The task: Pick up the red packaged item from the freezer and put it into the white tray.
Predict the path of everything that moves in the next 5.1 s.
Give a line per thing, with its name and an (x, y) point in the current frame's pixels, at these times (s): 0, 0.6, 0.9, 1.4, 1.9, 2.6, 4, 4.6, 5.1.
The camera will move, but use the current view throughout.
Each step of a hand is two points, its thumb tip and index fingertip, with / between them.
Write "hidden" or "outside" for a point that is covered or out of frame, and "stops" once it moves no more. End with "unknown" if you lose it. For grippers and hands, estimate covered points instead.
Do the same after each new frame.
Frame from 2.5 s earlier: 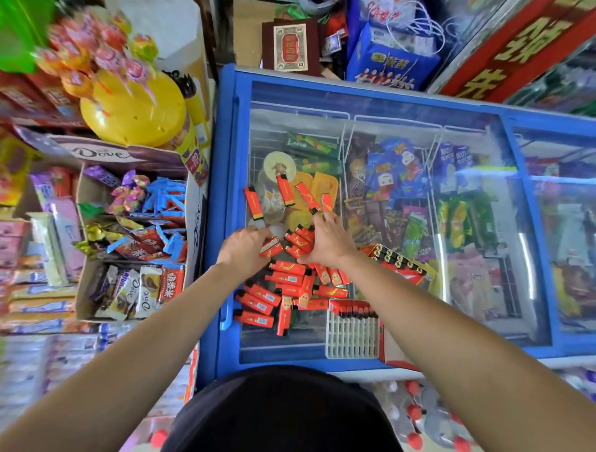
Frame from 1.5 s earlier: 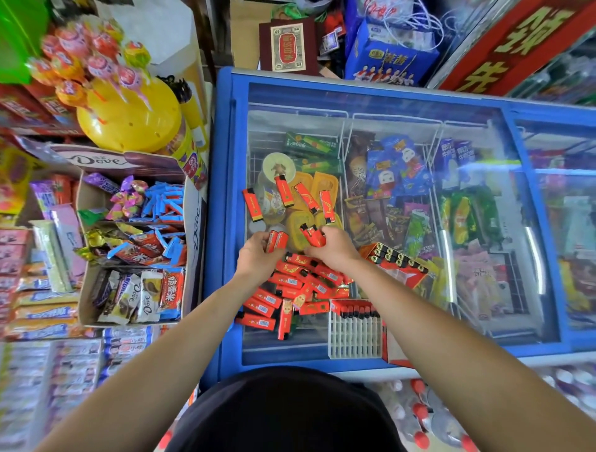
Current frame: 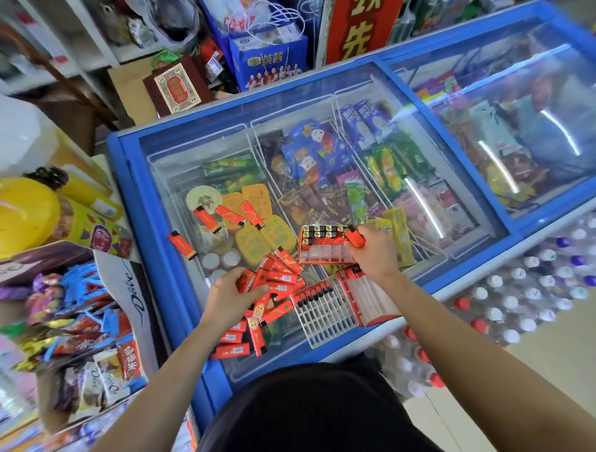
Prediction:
small bunch of red lighters: (355, 238) (368, 239) (364, 234) (359, 236) (374, 238) (332, 238) (341, 242) (341, 249) (339, 264)
red lighter: (245, 281) (257, 287) (258, 290) (259, 294) (270, 294) (256, 296) (255, 284) (275, 270) (300, 262)
left hand: (268, 286)/(256, 288) (286, 289)/(273, 278) (286, 292)/(277, 286) (281, 300)/(274, 302) (293, 302)/(288, 300) (276, 309)/(274, 302) (282, 293)/(274, 281) (296, 269)/(296, 258) (331, 269)/(319, 260)
right hand: (349, 244)/(360, 248) (357, 232)/(364, 246) (359, 241)/(356, 232) (356, 246)/(353, 229) (370, 248)/(362, 225) (329, 243)/(325, 235) (335, 248)/(335, 237) (340, 251)/(339, 238) (326, 268)/(329, 258)

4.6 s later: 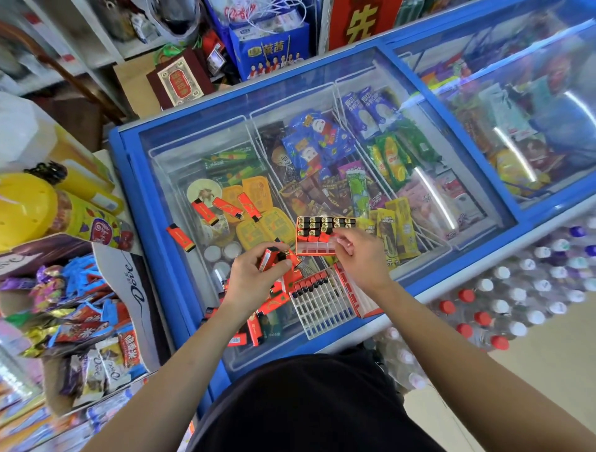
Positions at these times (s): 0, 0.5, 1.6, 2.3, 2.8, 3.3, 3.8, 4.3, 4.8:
small bunch of red lighters: (337, 240) (333, 255) (353, 240) (354, 242) (363, 241) (357, 229) hidden hidden hidden
red lighter: (267, 260) (292, 252) (313, 230) (314, 237) (303, 247) (298, 257) (297, 259) hidden hidden
bunch of red lighters: hidden hidden hidden hidden hidden hidden hidden (283, 254) (275, 263)
left hand: (289, 260)/(288, 248) (323, 259)/(312, 250) (315, 236)/(318, 225) (308, 241)/(304, 231) (310, 250)/(312, 229) (306, 261)/(314, 232) (305, 263)/(315, 233) (258, 317)/(250, 282) (262, 327)/(253, 292)
right hand: (336, 242)/(336, 229) (320, 259)/(323, 249) (348, 240)/(348, 234) (348, 244)/(344, 224) (353, 247)/(357, 236) (352, 236)/(355, 227) (354, 242)/(352, 231) (341, 255)/(348, 238) (265, 279)/(271, 246)

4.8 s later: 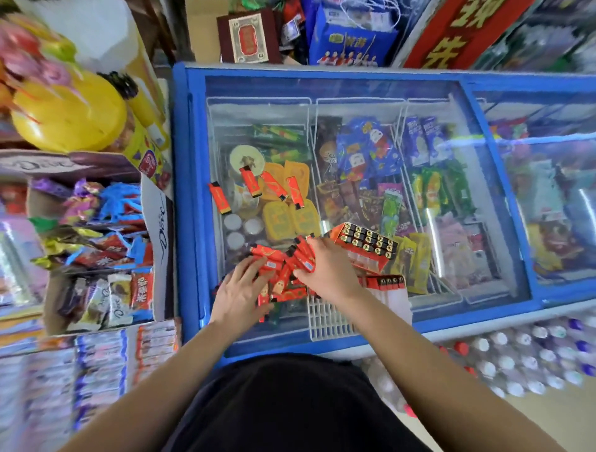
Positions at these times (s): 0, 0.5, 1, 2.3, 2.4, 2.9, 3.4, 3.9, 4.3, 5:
bunch of red lighters: (304, 255) (296, 249) (294, 240) (381, 290) (388, 294) (393, 307) (408, 312) (413, 273) (405, 267) (404, 269)
red lighter: (268, 253) (261, 242) (259, 246) (344, 282) (345, 287) (348, 305) (364, 269) (341, 247) (348, 243) hidden
red lighter: hidden hidden hidden (352, 292) (364, 295) (372, 322) (387, 328) (393, 285) (384, 278) (375, 274)
left hand: (271, 313)/(271, 277) (262, 280)/(263, 241) (256, 262)/(258, 238) (333, 292)/(338, 278) (336, 294)/(343, 277) (350, 308)/(353, 294) (367, 270)/(369, 253) (343, 254)/(336, 237) (341, 250)/(335, 242) (367, 289)/(380, 270)
right hand: (294, 269)/(307, 239) (292, 266)/(298, 229) (287, 251)/(290, 235) (370, 283)/(369, 280) (383, 287)/(381, 287) (387, 311)/(397, 315) (402, 314)/(414, 323) (405, 276)/(415, 279) (397, 266)/(405, 268) (390, 268)/(399, 265)

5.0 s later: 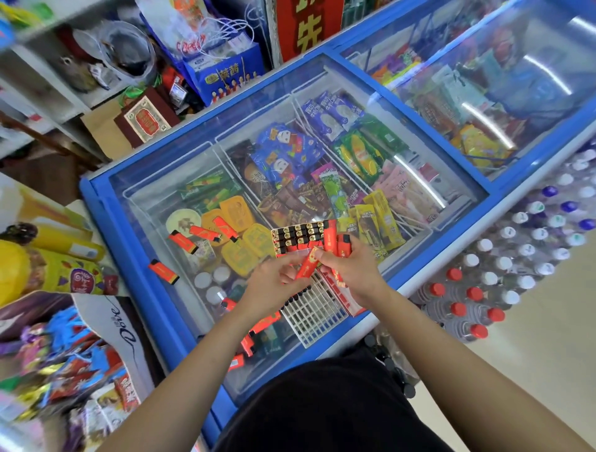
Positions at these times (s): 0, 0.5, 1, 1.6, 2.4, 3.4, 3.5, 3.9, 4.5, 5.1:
bunch of red lighters: (334, 245) (310, 272) (341, 285) (357, 292) (352, 291) (360, 291) (362, 291) (360, 289) (359, 279) (348, 288)
red lighter: (308, 265) (283, 270) (287, 272) (307, 285) (303, 284) (310, 278) (309, 279) (307, 278) hidden hidden
red lighter: hidden hidden hidden hidden hidden hidden hidden (346, 294) (339, 280) (281, 252)
left hand: (310, 281)/(312, 258) (294, 273)/(294, 256) (292, 273)/(291, 259) (313, 283)/(314, 279) (313, 283)/(312, 274) (319, 282)/(316, 272) (318, 281)/(314, 273) (309, 274)/(305, 274) (336, 288)/(335, 263) (278, 256)/(272, 234)
right hand: (315, 253)/(323, 245) (296, 293)/(297, 270) (329, 301)/(345, 298) (344, 301)/(359, 302) (338, 298)/(351, 297) (349, 286)/(353, 288) (350, 285)/(351, 286) (352, 285)/(357, 283) (338, 285)/(342, 275) (338, 271)/(330, 275)

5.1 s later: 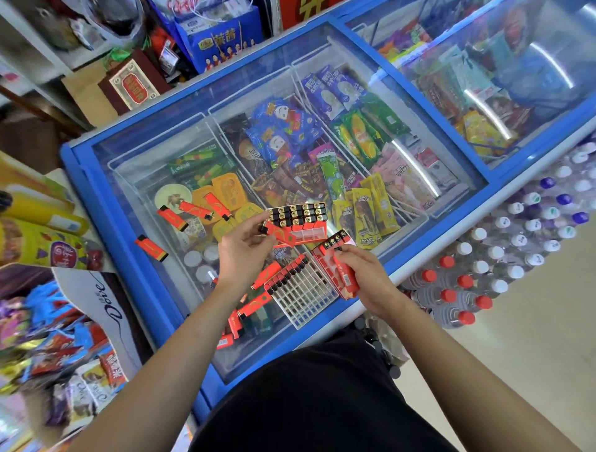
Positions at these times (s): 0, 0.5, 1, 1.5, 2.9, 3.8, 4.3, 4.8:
bunch of red lighters: (344, 271) (342, 258) (336, 257) (327, 257) (318, 253) (331, 276) (324, 268) (318, 272)
left hand: (273, 236)/(268, 212) (283, 236)/(280, 221) (290, 236)/(278, 230) (286, 235)/(280, 225) (288, 256)/(287, 244) (291, 281)/(290, 258) (276, 290)/(276, 276) (262, 307)/(258, 280)
right hand: (334, 254)/(326, 257) (327, 256)/(329, 252) (322, 256)/(325, 252) (317, 260)/(316, 252) (311, 254)/(309, 248) (329, 268)/(325, 252) (328, 269)/(327, 265) (313, 277)/(317, 271)

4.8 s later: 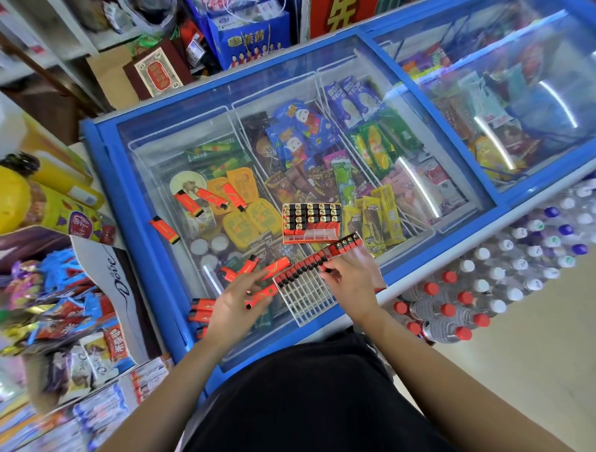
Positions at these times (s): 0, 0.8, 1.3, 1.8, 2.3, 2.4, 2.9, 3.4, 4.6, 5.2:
few red lighters: (202, 311) (219, 312) (217, 301) (214, 294) (216, 290) (215, 290) (203, 279) (209, 271) (315, 277) (322, 293)
handful of red lighters: hidden (267, 272) (252, 269) (254, 256) (255, 252) (256, 249) (249, 252) stops
red lighter: hidden (234, 291) (234, 291) (234, 291) (234, 291) (234, 291) (234, 291) (234, 291) (251, 305) (275, 295)
left hand: (270, 298)/(269, 272) (225, 334)/(234, 319) (219, 320)/(211, 289) (219, 303)/(210, 285) (215, 302)/(211, 287) (215, 301)/(210, 288) (206, 280)/(204, 275) (209, 268)/(209, 264) (252, 306)/(252, 290) (286, 302)/(277, 293)
right hand: (321, 275)/(326, 269) (257, 284)/(251, 261) (256, 298)/(222, 268) (237, 276)/(237, 247) (248, 281)/(232, 233) (250, 273)/(236, 230) (229, 265)/(226, 240) (219, 289)/(215, 270) (330, 287)/(326, 279) (325, 299)/(333, 309)

